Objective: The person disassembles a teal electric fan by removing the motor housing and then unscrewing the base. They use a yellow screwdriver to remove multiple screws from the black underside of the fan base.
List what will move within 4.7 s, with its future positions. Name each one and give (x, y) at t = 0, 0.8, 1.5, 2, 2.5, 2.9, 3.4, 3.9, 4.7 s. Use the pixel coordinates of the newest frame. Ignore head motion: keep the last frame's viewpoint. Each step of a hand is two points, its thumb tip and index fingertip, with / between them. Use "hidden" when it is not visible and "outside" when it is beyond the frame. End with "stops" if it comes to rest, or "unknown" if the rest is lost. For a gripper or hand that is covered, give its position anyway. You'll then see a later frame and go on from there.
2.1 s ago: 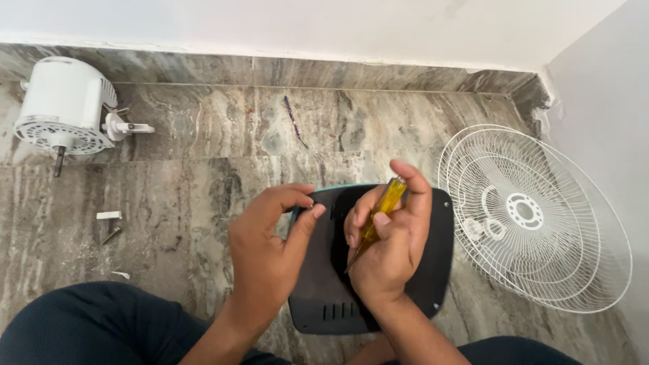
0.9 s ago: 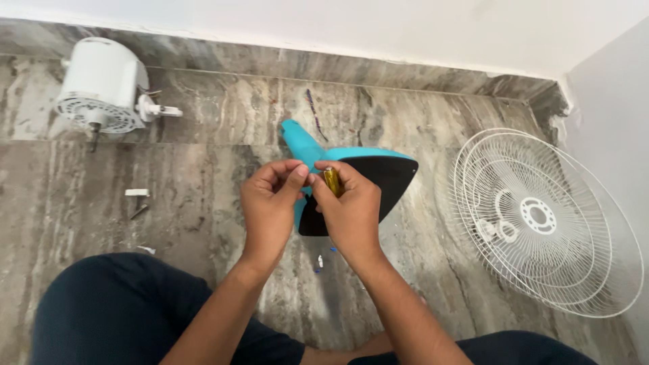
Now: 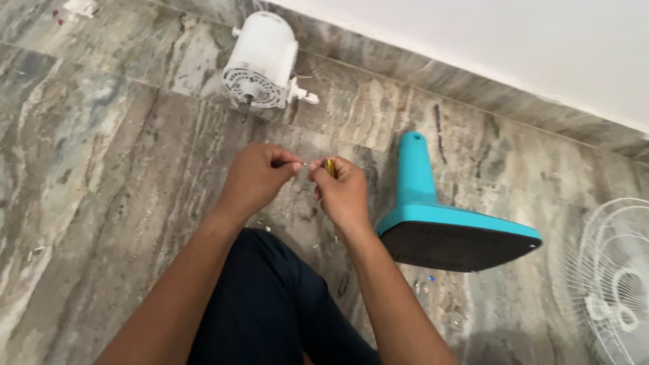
yellow screwdriver: (331, 168) (299, 153) (434, 156) (587, 285) (604, 261) outside outside outside (619, 185)
teal fan base with black underside: (451, 231) (451, 231) (451, 231) (438, 231) (416, 210) (478, 238) (526, 261) (530, 260) (515, 256)
small metal screw: (305, 164) (284, 152) hidden hidden hidden hidden hidden hidden hidden
left hand: (299, 166)/(297, 165) (276, 157)/(277, 151) (402, 162)/(404, 142) (519, 252)/(532, 238) (485, 235)/(516, 203) (538, 222)/(567, 185) (565, 218)/(564, 175) (569, 206)/(569, 164) (541, 199)/(548, 160)
right hand: (313, 166)/(312, 168) (290, 152)/(293, 149) (421, 149)/(406, 152) (633, 259)/(596, 262) outside/(609, 247) outside outside outside (597, 180)/(629, 173)

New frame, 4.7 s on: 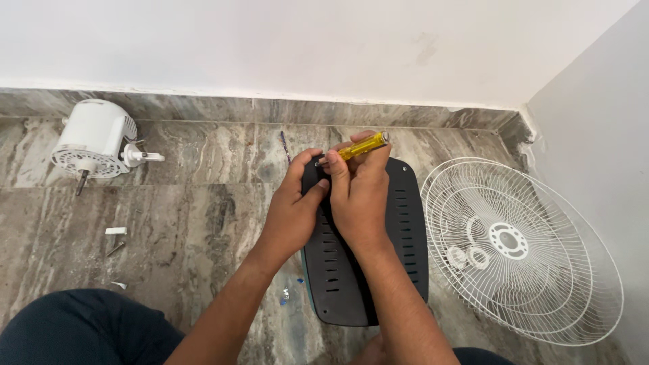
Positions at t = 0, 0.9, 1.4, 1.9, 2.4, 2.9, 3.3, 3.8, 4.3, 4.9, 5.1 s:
yellow screwdriver: (352, 151) (358, 146) (364, 146) (362, 149) (359, 148) (366, 151) (377, 152) (374, 147) (375, 154) stops
teal fan base with black underside: (363, 239) (368, 242) (370, 243) (369, 243) (368, 244) (371, 250) stops
left hand: (325, 184)/(319, 151) (336, 187)/(326, 152) (330, 186)/(329, 155) (331, 186)/(330, 153) (329, 185)/(329, 154) (334, 192)/(331, 159) (342, 191)/(341, 157) stops
right hand: (333, 153)/(354, 140) (336, 148)/(365, 123) (341, 152)/(414, 116) (352, 151)/(394, 124) (352, 153)/(390, 121) (348, 148)/(400, 124) (364, 148)/(414, 123) (367, 153)/(411, 121) (361, 156)/(409, 130) (370, 163)/(420, 137) (362, 165)/(416, 136)

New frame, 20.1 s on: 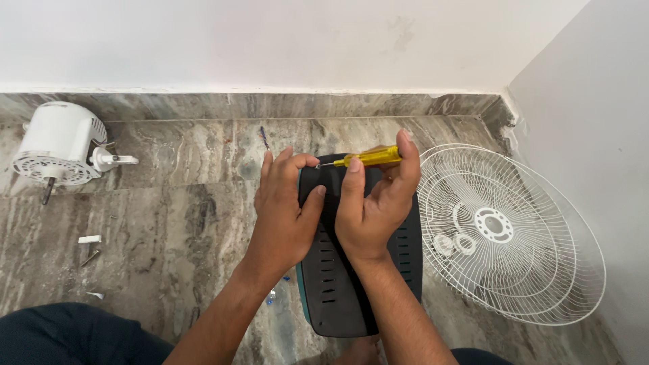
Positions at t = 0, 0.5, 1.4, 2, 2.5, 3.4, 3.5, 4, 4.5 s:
yellow screwdriver: (361, 159) (361, 161) (359, 164) (371, 164) (378, 163) (357, 194) (354, 194) (345, 198) (328, 191)
teal fan base with black underside: (360, 246) (359, 247) (359, 247) (362, 246) (358, 247) (336, 242) (333, 236) (319, 216) (301, 215)
small metal screw: (317, 166) (317, 166) (317, 166) (317, 166) (330, 168) (298, 202) (299, 202) (295, 211) (273, 212)
left hand: (318, 193)/(313, 161) (319, 193)/(312, 161) (321, 192)/(314, 162) (323, 190)/(318, 164) (327, 172)/(324, 161) (295, 200)/(293, 194) (296, 202)/(295, 196) (293, 211)/(291, 207) (274, 218)/(269, 212)
right hand: (357, 164)/(401, 137) (351, 165)/(402, 136) (347, 168)/(398, 130) (357, 172)/(398, 131) (364, 169)/(404, 137) (350, 196)/(376, 165) (350, 194)/(374, 165) (345, 194)/(358, 173) (313, 195)/(313, 185)

